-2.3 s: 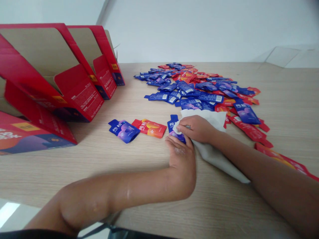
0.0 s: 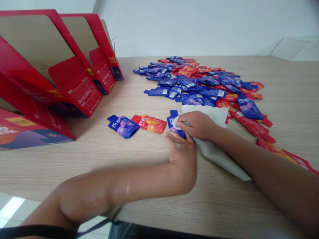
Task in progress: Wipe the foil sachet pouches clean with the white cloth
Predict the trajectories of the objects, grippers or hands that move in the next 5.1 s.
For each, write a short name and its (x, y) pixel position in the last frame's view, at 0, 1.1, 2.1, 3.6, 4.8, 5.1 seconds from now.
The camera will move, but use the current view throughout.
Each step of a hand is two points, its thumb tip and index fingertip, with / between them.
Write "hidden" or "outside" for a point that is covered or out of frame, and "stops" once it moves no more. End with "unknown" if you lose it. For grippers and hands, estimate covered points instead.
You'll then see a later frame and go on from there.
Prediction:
right hand: (178, 124)/(179, 128) (176, 125)/(179, 129) (181, 117)/(185, 123) (179, 118)/(184, 124) (177, 123)/(179, 126) (179, 119)/(183, 125)

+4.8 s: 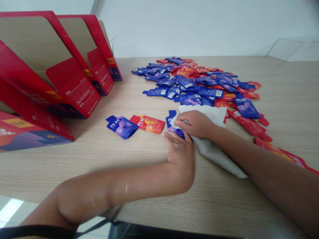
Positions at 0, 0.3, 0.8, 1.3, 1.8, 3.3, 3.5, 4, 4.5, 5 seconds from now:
right hand: (176, 123)/(178, 127) (177, 119)/(181, 125) (180, 115)/(183, 120) (177, 123)/(179, 126) (178, 119)/(182, 124) (178, 118)/(182, 123) (180, 117)/(183, 122) (181, 113)/(183, 119) (176, 124)/(180, 129) (178, 120)/(181, 124)

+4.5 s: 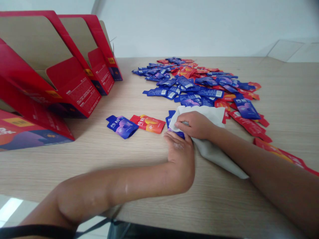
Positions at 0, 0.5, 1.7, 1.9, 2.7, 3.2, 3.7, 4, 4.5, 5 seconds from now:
right hand: (176, 124)/(180, 129) (178, 120)/(181, 124) (176, 123)/(178, 128) (177, 121)/(180, 126) (181, 115)/(185, 120) (176, 122)/(178, 127) (178, 120)/(181, 126) (179, 117)/(182, 123) (181, 114)/(183, 120) (178, 121)/(179, 124)

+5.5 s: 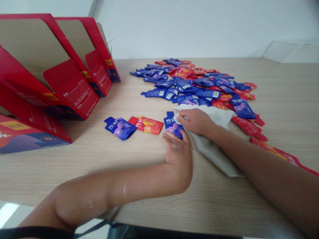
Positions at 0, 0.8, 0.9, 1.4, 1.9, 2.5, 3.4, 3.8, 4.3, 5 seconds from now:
right hand: (178, 117)/(181, 121) (180, 116)/(182, 120) (180, 116)/(182, 120) (175, 122)/(176, 125) (175, 121)/(178, 126) (179, 116)/(183, 122) (174, 124)/(175, 128) (174, 122)/(176, 126) (177, 118)/(181, 124) (173, 126)/(175, 129)

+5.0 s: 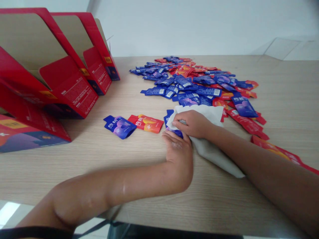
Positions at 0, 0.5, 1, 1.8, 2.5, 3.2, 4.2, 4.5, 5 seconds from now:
right hand: (173, 124)/(175, 127) (176, 119)/(179, 124) (178, 115)/(182, 121) (175, 121)/(178, 125) (177, 116)/(182, 122) (175, 122)/(179, 127) (180, 113)/(183, 120) (180, 112)/(183, 120) (176, 121)/(178, 125)

